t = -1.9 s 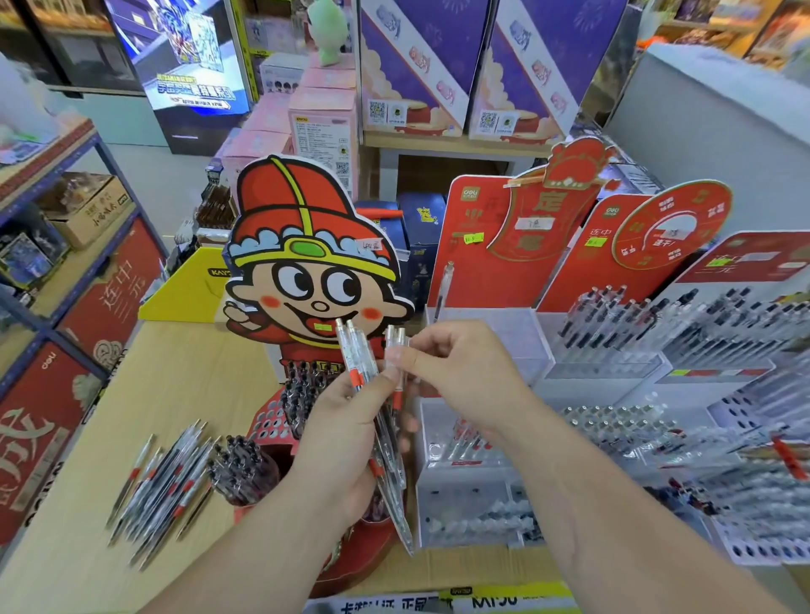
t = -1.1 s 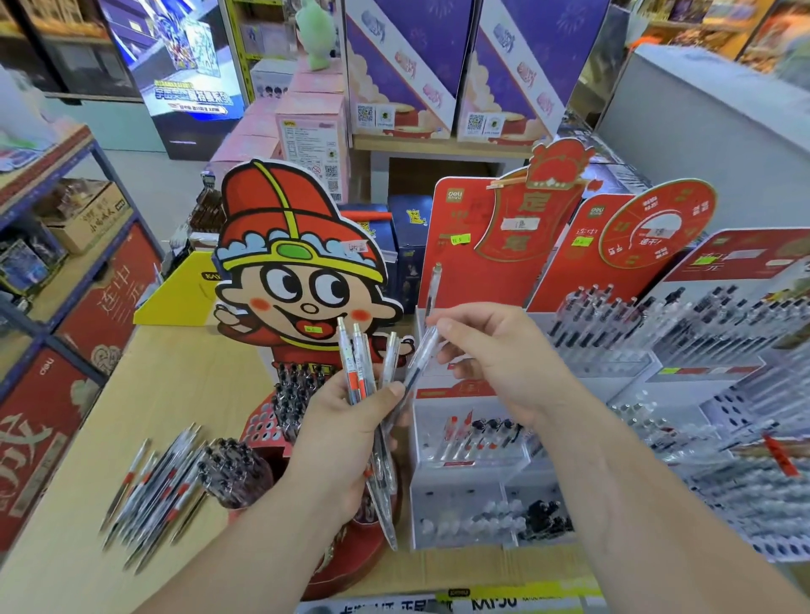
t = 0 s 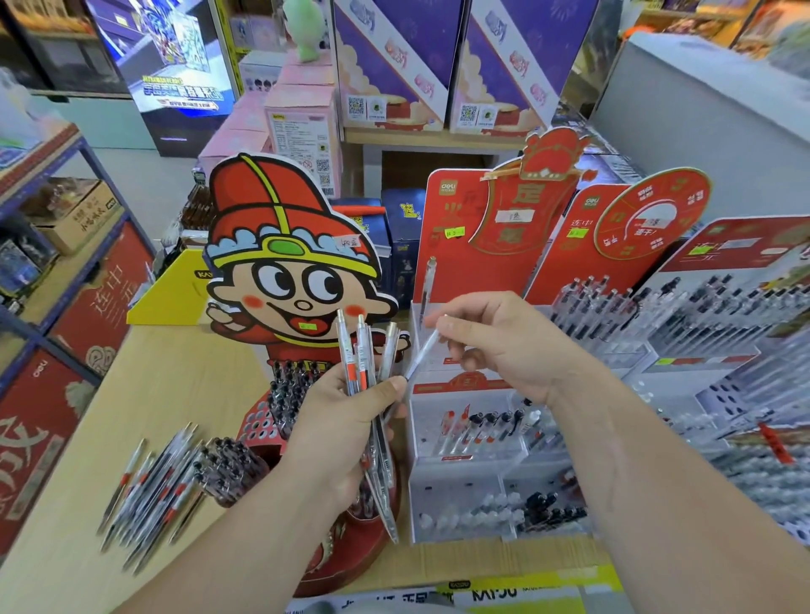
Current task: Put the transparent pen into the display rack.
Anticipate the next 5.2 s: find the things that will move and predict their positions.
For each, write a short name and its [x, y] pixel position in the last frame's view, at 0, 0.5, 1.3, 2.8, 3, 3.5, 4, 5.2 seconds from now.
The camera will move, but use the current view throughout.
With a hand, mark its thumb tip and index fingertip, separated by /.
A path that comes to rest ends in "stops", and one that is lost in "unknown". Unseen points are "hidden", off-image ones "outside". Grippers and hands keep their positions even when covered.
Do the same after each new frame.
bunch of transparent pens: [372, 418] [369, 420] [376, 422] [378, 421] [383, 426] [393, 431] [393, 429] [395, 418]
transparent pen: [416, 363] [415, 370] [465, 270] [442, 289] stops
transparent pen: hidden hidden hidden [406, 369] [417, 375] [438, 389] [443, 383] [453, 380]
left hand: [402, 380]/[396, 371] [401, 380]/[394, 371] [393, 370]/[393, 369] [407, 379]/[410, 379] [418, 383]/[417, 382] [424, 394]/[427, 391] [436, 403]/[433, 391] [434, 397]/[435, 381]
right hand: [436, 324]/[428, 332] [429, 327]/[431, 340] [489, 244]/[484, 224] [413, 345]/[396, 330] [423, 350]/[412, 343] [443, 338]/[447, 359] [462, 360]/[447, 337] [469, 348]/[470, 357]

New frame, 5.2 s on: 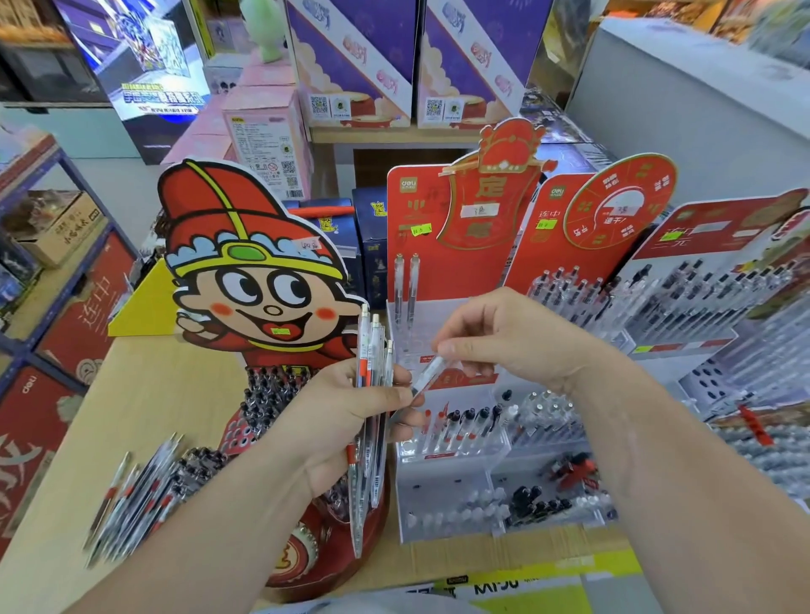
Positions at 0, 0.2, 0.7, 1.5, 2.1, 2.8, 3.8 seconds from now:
bunch of transparent pens: [367, 420] [367, 422] [366, 423] [371, 418] [374, 407] [378, 398] [359, 421]
transparent pen: [424, 380] [428, 376] [424, 380] [435, 371] [430, 372] [427, 353] [433, 281]
left hand: [407, 398]/[407, 381] [407, 401]/[409, 383] [412, 397]/[409, 382] [419, 396]/[414, 379] [418, 390]/[409, 373] [421, 369]/[412, 352] [382, 365]/[386, 362]
right hand: [439, 347]/[441, 355] [443, 353]/[431, 344] [437, 352]/[440, 361] [447, 358]/[432, 334] [430, 338]/[460, 369] [436, 325]/[434, 335] [439, 257]/[436, 234]

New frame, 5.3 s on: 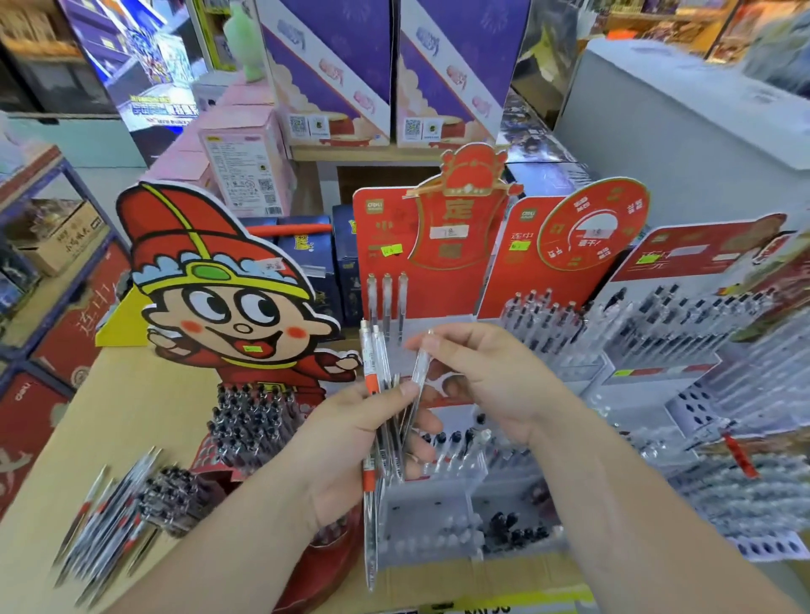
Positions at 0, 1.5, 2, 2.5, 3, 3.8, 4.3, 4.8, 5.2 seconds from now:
bunch of transparent pens: [381, 437] [332, 441] [338, 440] [365, 420] [383, 407] [360, 420] [354, 416] stops
transparent pen: [415, 384] [426, 288] [416, 307] stops
transparent pen: hidden hidden hidden [378, 360] [404, 352] [450, 283] [436, 284] [426, 303] [428, 304]
left hand: [419, 385]/[433, 399] [357, 377]/[376, 381] [368, 381]/[381, 380] [401, 373]/[412, 384] [424, 367]/[434, 384] [380, 349]/[403, 364] [362, 355]/[391, 364] stops
right hand: [422, 340]/[407, 348] [436, 262]/[435, 241] [417, 287]/[421, 275] [387, 321]/[399, 331] [406, 327]/[404, 329] [467, 247]/[465, 246] [441, 251]/[447, 251] [427, 278]/[431, 279] [427, 284]/[432, 283]

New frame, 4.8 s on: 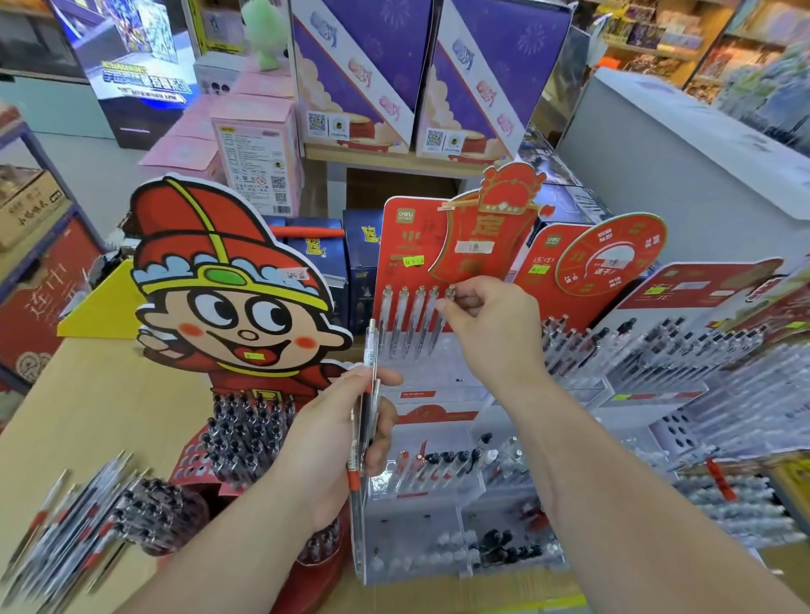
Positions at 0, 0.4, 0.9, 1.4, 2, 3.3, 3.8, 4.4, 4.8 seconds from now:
bunch of transparent pens: [362, 437] [364, 439] [376, 443] [387, 446] [377, 452] [368, 455] [421, 397] [451, 356] hidden
transparent pen: hidden hidden [404, 372] [439, 368] [472, 302] [456, 324] stops
transparent pen: hidden hidden hidden hidden hidden hidden hidden [465, 334] [520, 359]
transparent pen: hidden hidden hidden hidden hidden hidden hidden [441, 353] [474, 382]
left hand: [372, 370]/[404, 383] [374, 374]/[405, 383] [421, 388]/[418, 388] [415, 375]/[429, 404] [376, 362]/[390, 387] [367, 356]/[382, 382] [386, 289]/[408, 314] [450, 349]/[477, 365] [484, 384]/[494, 395]
right hand: [443, 295]/[447, 296] [442, 301]/[447, 300] [411, 353]/[415, 361] [469, 321]/[467, 340] [477, 278]/[482, 280] [454, 291]/[474, 295] [423, 436]/[427, 435] [455, 408]/[460, 419] [513, 312]/[519, 321]

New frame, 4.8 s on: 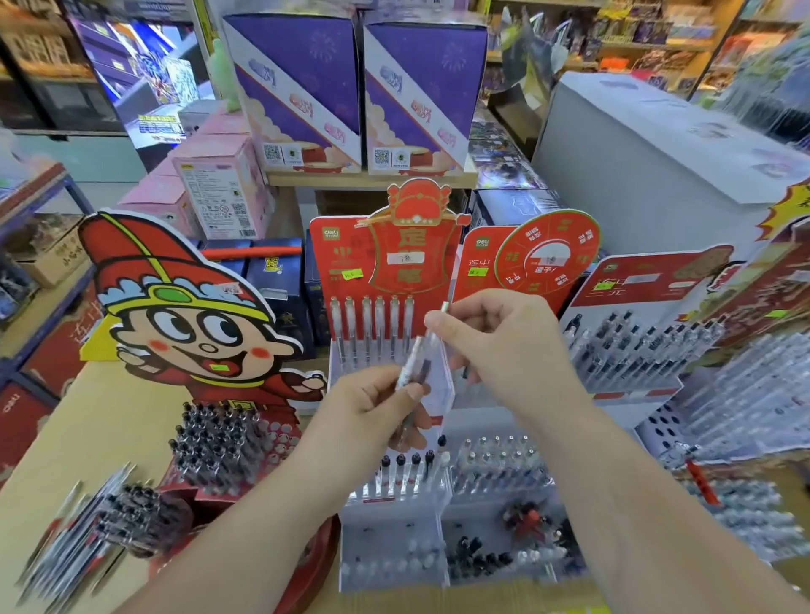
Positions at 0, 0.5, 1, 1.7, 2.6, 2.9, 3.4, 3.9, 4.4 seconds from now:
transparent pen: [427, 357] [450, 307] [424, 306] [417, 325] stops
transparent pen: [405, 384] [349, 368] [334, 382] [334, 385] [379, 376] [399, 367] [453, 297] [434, 326] [430, 323]
left hand: [414, 385]/[425, 395] [359, 362]/[377, 352] [339, 361]/[349, 365] [341, 369]/[351, 356] [389, 368]/[404, 370] [409, 362]/[420, 368] [371, 377]/[355, 341] [362, 411]/[355, 388] [362, 409]/[356, 387]
right hand: [430, 313]/[442, 322] [460, 273]/[463, 266] [429, 276]/[433, 264] [421, 300]/[425, 291] [399, 348]/[394, 341] [420, 340]/[413, 337] [464, 279]/[463, 274] [439, 306]/[441, 299] [435, 299]/[443, 303]

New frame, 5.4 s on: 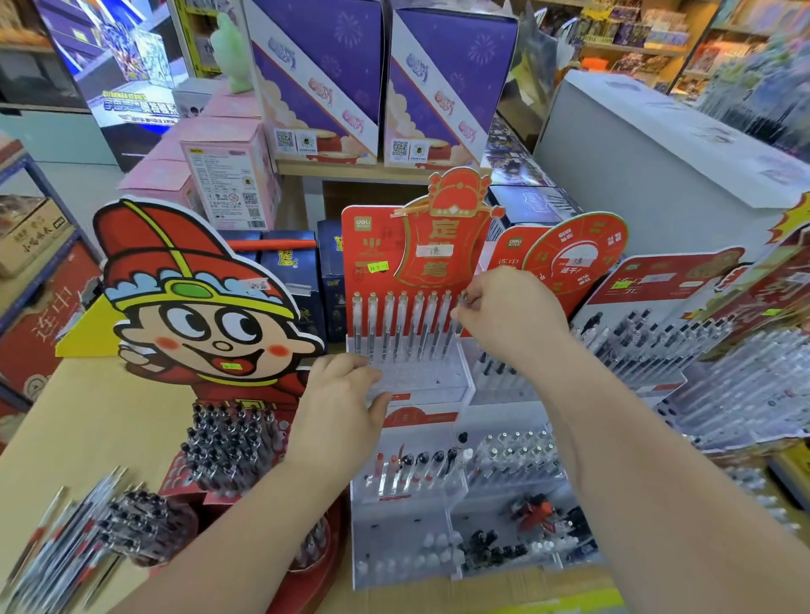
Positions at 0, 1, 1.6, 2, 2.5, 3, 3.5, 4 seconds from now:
transparent pen: [454, 324] [438, 349] hidden hidden hidden hidden hidden hidden
left hand: [379, 405]/[374, 383] [77, 611]/[57, 591] outside [24, 544]/[14, 536] [67, 542]/[61, 517] [58, 538]/[59, 516] [49, 532]/[58, 521] [14, 537]/[40, 528]
right hand: [459, 302]/[469, 310] [156, 556]/[178, 522] outside/[7, 548] [58, 534]/[125, 487] [82, 539]/[113, 513] [80, 530]/[97, 518] [96, 523]/[102, 522] [113, 522]/[107, 526]

